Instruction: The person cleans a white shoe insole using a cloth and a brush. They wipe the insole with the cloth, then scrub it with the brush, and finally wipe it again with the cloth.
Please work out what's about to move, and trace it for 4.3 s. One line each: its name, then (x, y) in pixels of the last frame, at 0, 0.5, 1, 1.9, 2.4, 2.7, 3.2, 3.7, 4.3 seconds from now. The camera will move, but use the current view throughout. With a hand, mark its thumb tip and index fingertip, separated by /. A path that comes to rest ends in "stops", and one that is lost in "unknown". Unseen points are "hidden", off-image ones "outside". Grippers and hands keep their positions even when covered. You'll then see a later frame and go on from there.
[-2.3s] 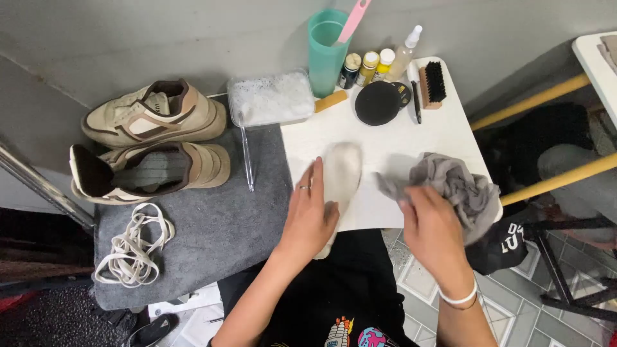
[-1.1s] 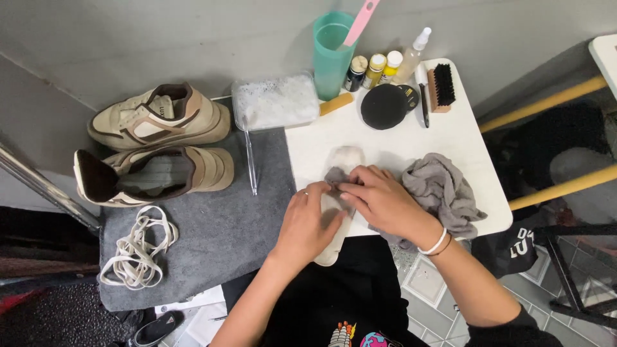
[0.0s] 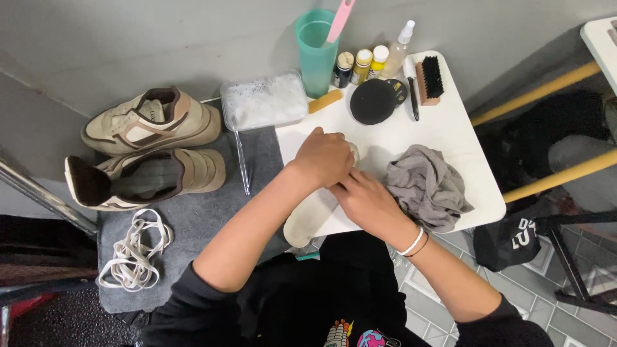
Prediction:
white shoe insole: (318, 204) (316, 201) (308, 205) (323, 193) (329, 183) (331, 182) (328, 188) stops
crumpled gray cloth: (426, 188) (420, 191) (402, 190) (411, 187) (421, 186) (412, 185) (420, 183) (426, 184) (446, 190)
left hand: (350, 161)/(337, 166) (355, 148)/(337, 161) (353, 148)/(337, 155) (352, 146)/(338, 154) (333, 198)/(323, 187) (333, 227)/(322, 200) (338, 233)/(321, 202) (336, 216)/(315, 184) (327, 211)/(310, 183)
right hand: (334, 186)/(334, 191) (337, 184)/(332, 177) (322, 213)/(315, 209) (326, 226)/(319, 226) (347, 174)/(336, 164) (325, 198)/(313, 191) (355, 156)/(346, 142) (354, 208)/(357, 166) (373, 200)/(392, 171)

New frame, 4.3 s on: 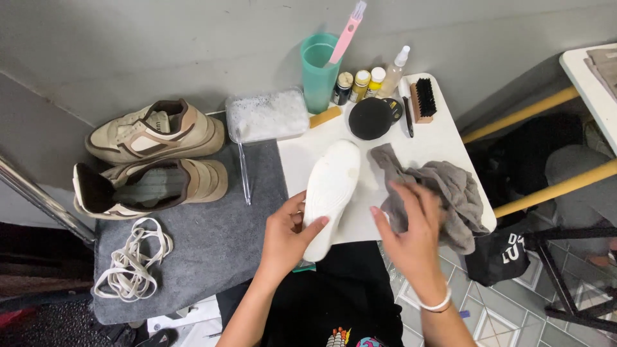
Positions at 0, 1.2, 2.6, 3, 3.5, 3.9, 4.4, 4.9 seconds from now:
white shoe insole: (330, 198) (304, 201) (293, 203) (309, 215) (323, 202) (322, 206) stops
crumpled gray cloth: (442, 200) (423, 203) stops
wooden brush with black bristles: (423, 100) (423, 100) (423, 100) (423, 100) (426, 96) (453, 79) (360, 173) (361, 163)
left hand: (328, 220)/(312, 192) (329, 233)/(319, 222) (296, 207)/(296, 191) (309, 221)/(291, 189) (314, 217)/(318, 190) (318, 228)/(325, 189) (319, 223)/(312, 181) (318, 224)/(312, 177)
right hand: (372, 209)/(390, 182) (320, 233)/(316, 221) (330, 244)/(324, 242) (438, 111)/(444, 100) (414, 118)/(443, 103) (480, 75)/(480, 86) (354, 180)/(347, 150) (369, 154)/(351, 150)

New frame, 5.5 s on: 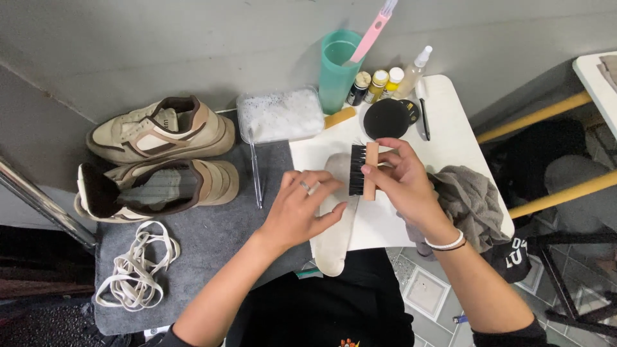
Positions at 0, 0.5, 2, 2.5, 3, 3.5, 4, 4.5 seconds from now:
wooden brush with black bristles: (363, 171) (353, 176) (355, 191) (353, 198) (364, 192) (376, 188) (357, 174) (350, 189)
left hand: (342, 204)/(343, 185) (334, 200)/(341, 202) (319, 233)/(320, 231) (324, 223)/(330, 220) (295, 227)/(297, 223) (307, 311)/(302, 305) (339, 252)/(331, 161) (335, 249)/(332, 157)
right hand: (366, 171)/(378, 143) (356, 175)/(366, 147) (359, 186)/(364, 155) (355, 197)/(368, 161) (366, 191)/(380, 156) (376, 186)/(385, 151) (358, 180)/(347, 167) (351, 200)/(339, 181)

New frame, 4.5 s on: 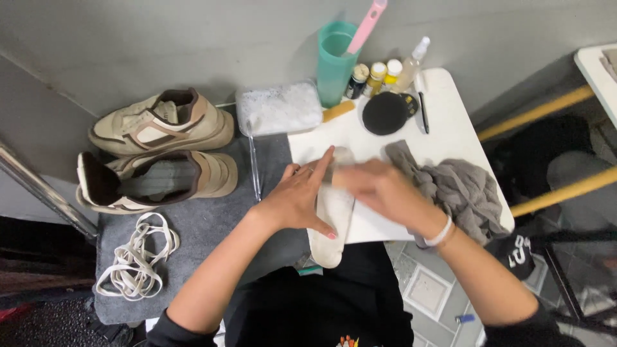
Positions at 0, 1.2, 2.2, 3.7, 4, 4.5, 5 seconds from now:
wooden brush with black bristles: (347, 179) (350, 174) (349, 173) (337, 205) (335, 185) (333, 187) (340, 194)
left hand: (333, 241)/(330, 149) (336, 242)/(333, 154) (330, 236)/(333, 152) (324, 240)/(332, 148) (323, 240)/(333, 141) (324, 240)/(328, 137) (325, 242)/(332, 141)
right hand: (348, 192)/(337, 173) (360, 181)/(343, 173) (351, 200)/(347, 155) (348, 234)/(328, 186) (342, 215)/(328, 163) (338, 219)/(332, 169) (347, 228)/(340, 184)

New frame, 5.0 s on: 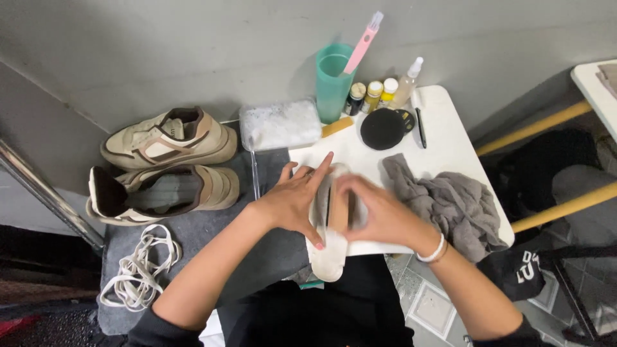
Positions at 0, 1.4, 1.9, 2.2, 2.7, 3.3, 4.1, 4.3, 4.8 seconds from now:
white shoe insole: (332, 227) (329, 223) (330, 227) (330, 225) (332, 223) (333, 220) (332, 212) stops
wooden brush with black bristles: (337, 206) (342, 209) (332, 203) (331, 208) (338, 210) (343, 199) (340, 183) (337, 179) (326, 177)
left hand: (322, 253)/(329, 154) (324, 252)/(330, 166) (324, 250)/(329, 154) (322, 252)/(327, 154) (323, 251)/(329, 153) (324, 227)/(323, 203) (357, 243)/(332, 219) stops
right hand: (344, 240)/(337, 196) (348, 240)/(347, 199) (340, 232)/(333, 190) (341, 240)/(331, 199) (346, 241)/(339, 202) (344, 227)/(346, 187) (342, 209)/(344, 175) (338, 204)/(340, 168) (328, 200)/(335, 167)

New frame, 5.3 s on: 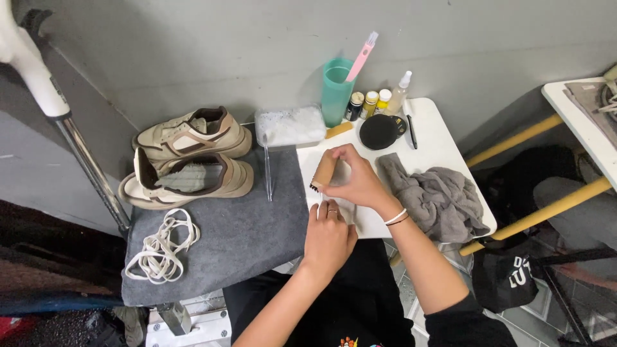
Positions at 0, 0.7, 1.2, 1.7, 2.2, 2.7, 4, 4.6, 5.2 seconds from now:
white shoe insole: (335, 200) (340, 209) (338, 206) (333, 187) (341, 196) (336, 194) stops
wooden brush with black bristles: (324, 171) (358, 180) (388, 186) (401, 203) (350, 194) (354, 186) (347, 193) (358, 180) (345, 195)
left hand: (354, 228)/(335, 210) (331, 210)/(333, 197) (341, 200)/(353, 166) (310, 173)/(304, 170) (349, 235)/(338, 207) (357, 238)/(339, 208) stops
right hand: (321, 193)/(335, 158) (352, 200)/(369, 162) (424, 190)/(378, 182) (416, 191)/(392, 186) (348, 202)/(346, 179) (352, 196)/(341, 174) (348, 205)/(337, 184) (357, 194)/(354, 181) (345, 207)/(337, 192)

